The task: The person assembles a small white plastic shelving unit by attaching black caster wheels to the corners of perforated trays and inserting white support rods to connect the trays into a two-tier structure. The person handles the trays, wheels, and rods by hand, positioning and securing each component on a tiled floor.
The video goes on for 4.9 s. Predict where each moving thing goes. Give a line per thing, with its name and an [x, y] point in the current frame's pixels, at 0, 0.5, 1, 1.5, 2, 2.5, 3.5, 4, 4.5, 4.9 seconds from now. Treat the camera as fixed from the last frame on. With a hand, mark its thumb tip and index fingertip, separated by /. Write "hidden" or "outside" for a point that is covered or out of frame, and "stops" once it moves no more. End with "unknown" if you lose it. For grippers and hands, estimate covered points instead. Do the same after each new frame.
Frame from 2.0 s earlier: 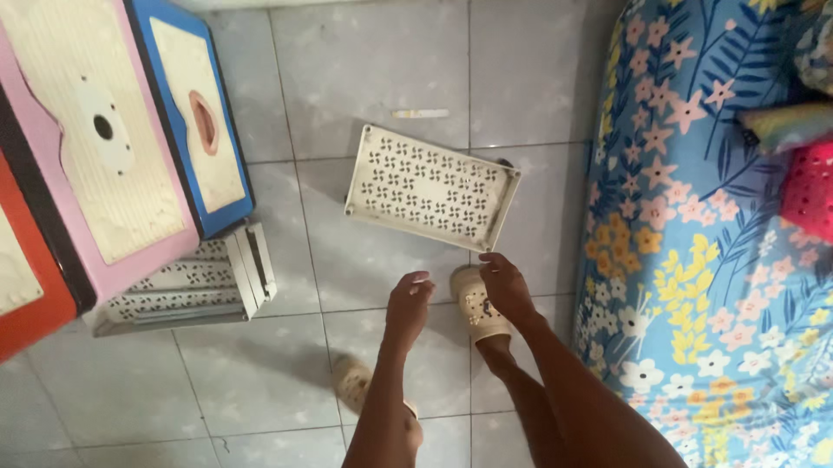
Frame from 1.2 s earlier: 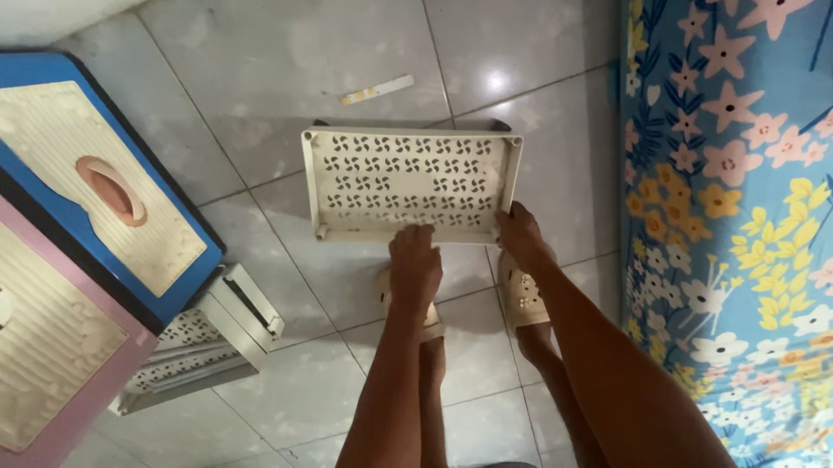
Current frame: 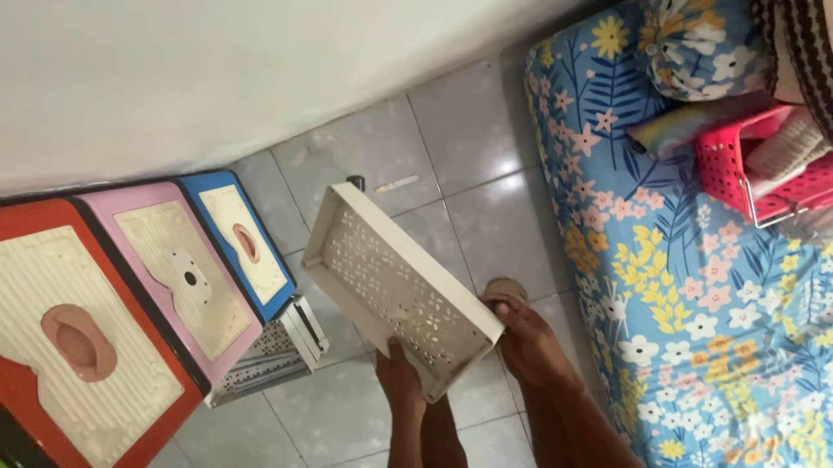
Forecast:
white perforated plastic tray: [401, 292] [421, 290] [442, 277] [453, 289] [428, 284] [428, 300] [402, 307] [430, 297] [434, 318] [443, 331]
black caster wheel: [492, 307] [493, 320] [493, 332] [501, 326] [507, 320] [500, 329] hidden hidden hidden hidden
black caster wheel: hidden hidden hidden hidden hidden [464, 391] [459, 376] [481, 373] hidden hidden
black caster wheel: hidden hidden hidden hidden hidden [476, 266] [454, 253] [484, 256] [538, 274] [551, 286]
black caster wheel: [355, 183] [398, 172] [433, 193] [462, 203] [457, 204] [452, 205] [421, 193] [455, 192] [475, 205] [483, 216]
left hand: [392, 341]/[393, 331] [394, 340]/[376, 330] [485, 339]/[457, 318] [506, 335]/[495, 321] [505, 352]/[505, 337] [416, 335]/[397, 325] [387, 345]/[372, 337] [415, 341]/[390, 325] [363, 356]/[358, 344] [367, 360]/[364, 348]
right hand: [503, 304]/[480, 304] [501, 329]/[486, 328] [498, 321]/[490, 321] [520, 327]/[510, 319] [501, 291]/[489, 302] [496, 307]/[488, 304] [447, 384]/[459, 381] [470, 382]/[477, 375] [535, 300]/[549, 291] [537, 292]/[552, 280]

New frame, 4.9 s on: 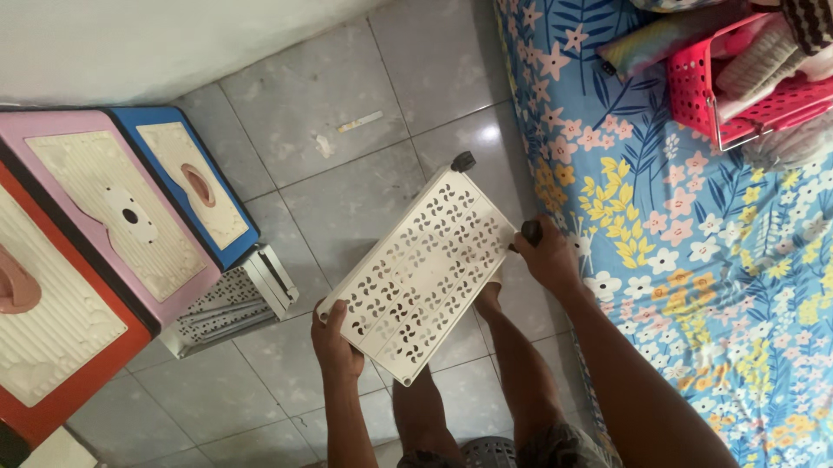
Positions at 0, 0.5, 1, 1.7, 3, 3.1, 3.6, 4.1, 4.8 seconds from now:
white perforated plastic tray: [419, 276] [413, 285] [414, 291] [396, 287] [356, 259] [368, 241] [371, 254] [379, 287] [390, 391]
black caster wheel: hidden hidden hidden hidden hidden hidden hidden [351, 304] [277, 382]
black caster wheel: hidden hidden hidden hidden hidden hidden hidden [372, 329] [267, 394]
black caster wheel: [530, 231] [527, 208] hidden hidden hidden hidden hidden [355, 285] [284, 385]
black caster wheel: [463, 161] [479, 182] [485, 204] [477, 211] [513, 237] [497, 244] [373, 281] [388, 289] [298, 374]
left hand: [341, 305]/[338, 294] [343, 311]/[337, 300] [354, 321]/[346, 309] [349, 330]/[336, 311] [337, 307]/[312, 291] [361, 312]/[339, 289] [422, 362]/[430, 338] [435, 407]/[438, 388] [344, 467]/[337, 431]
right hand: [515, 237]/[531, 225] [511, 215]/[516, 204] [494, 207]/[498, 200] [490, 211]/[496, 216] [519, 236]/[517, 236] [506, 239]/[500, 239] [369, 292]/[372, 263] [420, 350]/[439, 300] [444, 408]/[429, 362]

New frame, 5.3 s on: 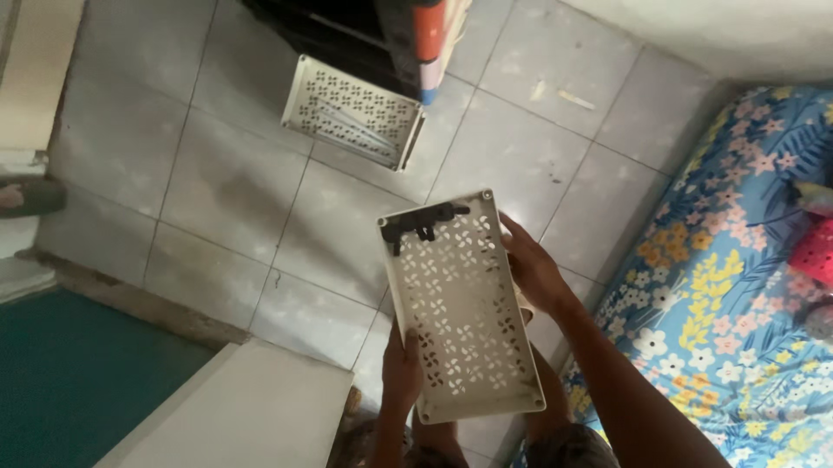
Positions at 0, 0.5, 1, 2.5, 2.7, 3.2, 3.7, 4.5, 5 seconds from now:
white perforated plastic tray: [462, 306] [345, 274] [315, 196] [349, 106] [342, 121] stops
black caster wheel: [392, 234] [275, 244] [256, 196] [292, 111] [295, 143] stops
black caster wheel: [407, 222] [261, 226] [224, 161] [281, 81] [275, 92] stops
black caster wheel: [424, 221] [292, 219] [258, 159] hidden hidden [294, 98] stops
black caster wheel: [445, 212] [304, 200] [263, 143] hidden hidden [295, 83] stops
left hand: [410, 329]/[403, 312] [321, 319]/[307, 303] [315, 242]/[311, 245] [360, 137]/[356, 147] [364, 151]/[363, 158] [386, 253]/[378, 238] [307, 248]/[301, 230] [242, 221]/[265, 209] [277, 196]/[285, 189]
right hand: [505, 234]/[492, 217] [433, 298]/[433, 284] [394, 188]/[390, 185] [393, 131]/[401, 128] [400, 139]/[406, 143] [393, 246]/[389, 261] [353, 233]/[351, 231] [326, 222]/[326, 222] [357, 211]/[362, 202]

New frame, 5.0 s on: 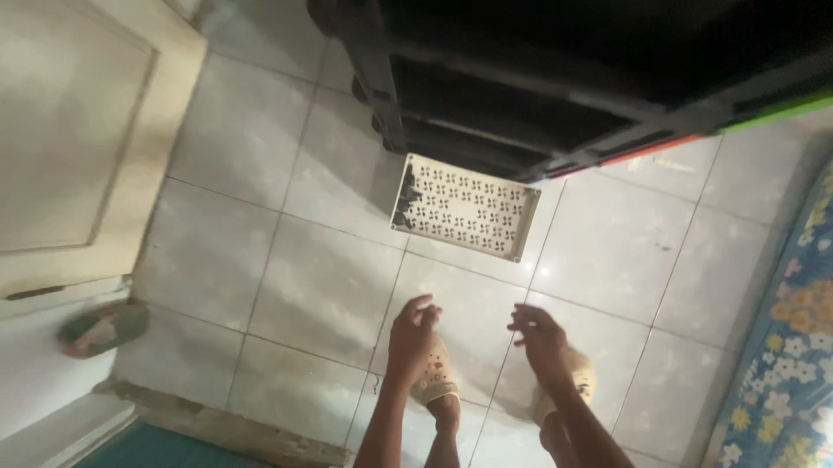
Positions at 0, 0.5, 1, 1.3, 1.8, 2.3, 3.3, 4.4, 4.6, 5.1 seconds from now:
white perforated plastic tray: [465, 207] [465, 207] [463, 204] [477, 232] [598, 308] [693, 321] [710, 289] [673, 272] [672, 265] [672, 265]
black caster wheel: [401, 220] [401, 220] [384, 215] [391, 249] [496, 312] [567, 305] [591, 282] [571, 273] stops
black caster wheel: [407, 179] [407, 179] [415, 194] [424, 227] [547, 292] [640, 295] [648, 268] [606, 259] stops
black caster wheel: [408, 177] [408, 177] [410, 185] [417, 215] [537, 278] [626, 280] [643, 256] [609, 251] stops
black caster wheel: [408, 161] [408, 161] [410, 168] [416, 197] [540, 260] [632, 259] [649, 240] [613, 238] stops
left hand: [433, 309]/[431, 296] [436, 225]/[414, 227] [434, 238]/[416, 227] [445, 271]/[421, 263] [529, 325]/[492, 308] [617, 324]/[589, 298] [641, 298]/[621, 280] [602, 272]/[595, 256] [604, 268]/[600, 251] [600, 265]/[593, 262]
right hand: [518, 318]/[516, 304] [522, 236]/[534, 234] [529, 243]/[530, 236] [549, 267]/[551, 261] [665, 355]/[662, 350] [754, 372]/[753, 364] [748, 337]/[749, 328] [688, 310]/[692, 302] [688, 310]/[708, 301] [618, 295]/[623, 280]

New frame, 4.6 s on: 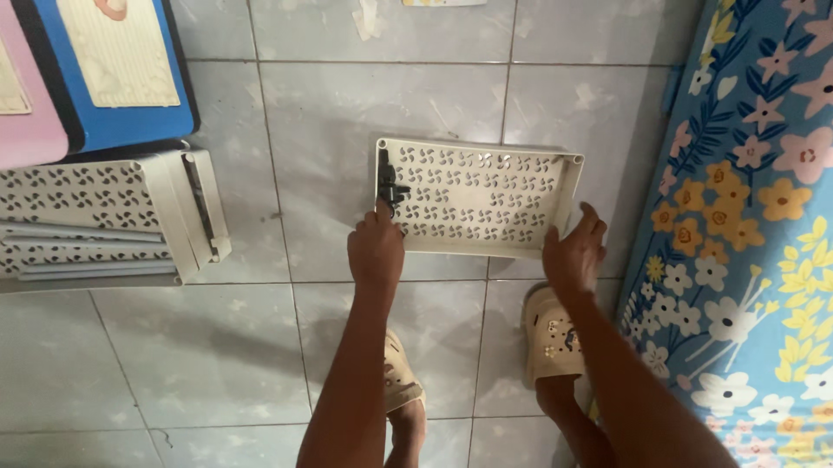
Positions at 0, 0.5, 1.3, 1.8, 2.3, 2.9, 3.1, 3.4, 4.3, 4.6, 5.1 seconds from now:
white perforated plastic tray: [476, 199] [476, 199] [476, 199] [476, 199] [476, 199] [471, 190] [478, 180] [509, 213] outside outside outside
black caster wheel: [387, 233] [387, 232] [387, 229] [379, 239] [376, 279] [372, 286] [373, 289] [433, 298] [773, 467] outside [775, 467]
black caster wheel: [389, 211] [397, 202] [405, 195] [411, 191] [421, 268] [420, 254] stops
black caster wheel: [393, 194] [393, 194] [395, 182] [412, 227] [427, 268] hidden hidden hidden hidden hidden [450, 265]
black caster wheel: [387, 173] [387, 173] [385, 169] [405, 220] [423, 266] hidden hidden hidden hidden hidden [441, 254]
left hand: [395, 226]/[379, 204] [392, 221]/[383, 220] [388, 235]/[384, 228] [387, 248]/[371, 235] [385, 285]/[371, 274] [377, 289]/[378, 279] [378, 290]/[382, 278] [442, 301]/[438, 278] outside/[773, 417] outside/[799, 422] outside/[767, 405]
right hand: [551, 232]/[579, 207] [436, 253]/[441, 225] [399, 218]/[384, 174] [420, 217]/[408, 199] [441, 290]/[415, 271] [403, 258]/[391, 236] [427, 257]/[415, 237] [517, 265]/[507, 237] [771, 376]/[716, 297] [764, 379]/[710, 302] [773, 389]/[736, 308]

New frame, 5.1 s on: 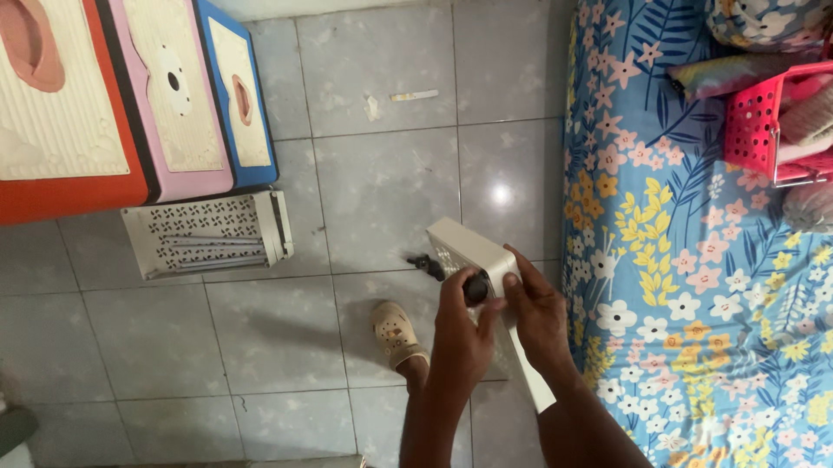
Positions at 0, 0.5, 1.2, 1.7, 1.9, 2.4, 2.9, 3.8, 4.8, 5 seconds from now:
white perforated plastic tray: [492, 306] [486, 313] [457, 296] [447, 286] [447, 284] [445, 312] [443, 310] [451, 255] [461, 249] [459, 249]
black caster wheel: [475, 287] [461, 286] [450, 267] [444, 261] [453, 259] [491, 292] [518, 374] [493, 350] [504, 342] [513, 337]
black caster wheel: [419, 263] [419, 263] [419, 263] [414, 276] [407, 273] [396, 267] [428, 244] [458, 268] [484, 290] [494, 306]
left hand: [500, 298]/[473, 269] [474, 290]/[461, 277] [407, 290]/[405, 278] [418, 283]/[419, 276] [410, 279]/[408, 275] [403, 268]/[405, 263] [432, 245]/[425, 232] [464, 280]/[449, 255] [466, 295]/[437, 255] [426, 258]/[428, 258]
right hand: [509, 278]/[506, 252] [496, 286]/[496, 260] [479, 264]/[481, 245] [469, 259]/[469, 243] [478, 259]/[476, 247] [515, 283]/[492, 278] [482, 267]/[474, 273] [503, 254]/[485, 258] [511, 257]/[504, 265] [517, 279]/[511, 282]

